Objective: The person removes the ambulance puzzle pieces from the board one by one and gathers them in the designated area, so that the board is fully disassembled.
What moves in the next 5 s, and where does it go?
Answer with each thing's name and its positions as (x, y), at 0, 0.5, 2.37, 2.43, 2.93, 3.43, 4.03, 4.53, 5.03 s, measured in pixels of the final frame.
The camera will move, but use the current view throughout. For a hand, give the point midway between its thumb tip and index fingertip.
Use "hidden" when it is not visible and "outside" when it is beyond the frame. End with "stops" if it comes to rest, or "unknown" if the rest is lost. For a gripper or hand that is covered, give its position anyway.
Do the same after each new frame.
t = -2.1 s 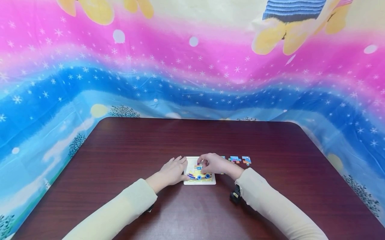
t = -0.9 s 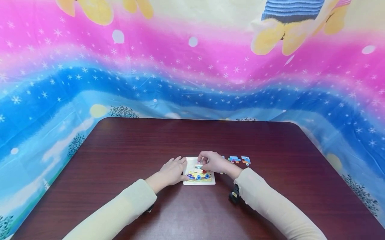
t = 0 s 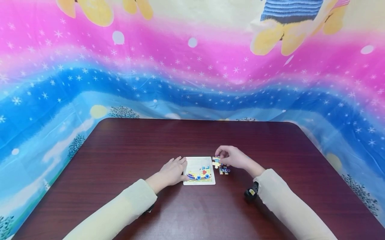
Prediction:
yellow cross-shaped puzzle piece: (217, 162) (233, 166) (237, 173) stops
right hand: (220, 159) (237, 163) (223, 164) (221, 164) (211, 171) (208, 172) stops

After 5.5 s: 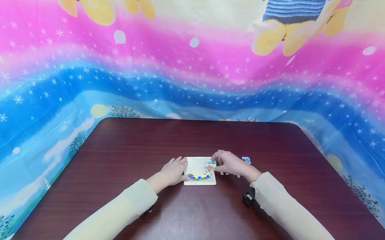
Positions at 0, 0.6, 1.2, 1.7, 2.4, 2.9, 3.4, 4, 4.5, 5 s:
puzzle piece with windows and red cross: (211, 165) (230, 162) (246, 170) (250, 171) stops
right hand: (214, 166) (234, 164) (251, 170) (254, 173) (242, 166) (217, 165) (200, 171) (195, 177) stops

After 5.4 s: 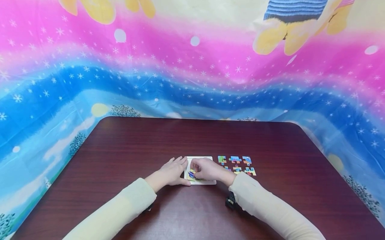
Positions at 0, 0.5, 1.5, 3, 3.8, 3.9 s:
corner puzzle piece with blue stripe: (192, 175) (196, 173) (227, 180) (228, 184) stops
right hand: (196, 174) (199, 171) (231, 177) (231, 182) (223, 176) (217, 176)

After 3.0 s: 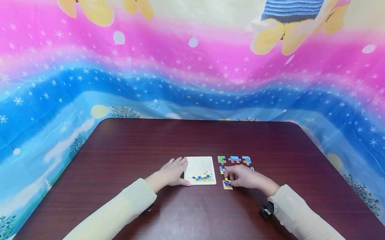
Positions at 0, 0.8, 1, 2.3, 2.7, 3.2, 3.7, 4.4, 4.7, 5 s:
edge puzzle piece with blue wheel: (199, 178) (199, 178) (199, 178) (199, 178) (199, 177) (200, 176) (200, 175) (219, 171) (227, 173) (235, 176)
right hand: (230, 182) (222, 176) (216, 176) (205, 178) (206, 177) (206, 177) (206, 175) (225, 171) (234, 173) (242, 176)

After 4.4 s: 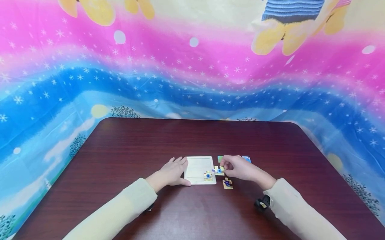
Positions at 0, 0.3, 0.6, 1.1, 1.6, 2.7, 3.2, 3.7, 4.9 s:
edge puzzle piece with blue wheel: (220, 171) (227, 173) (236, 176) (242, 185) stops
right hand: (226, 170) (234, 173) (242, 176) (249, 183) (249, 183) (234, 175) (216, 177) (210, 178) (210, 178)

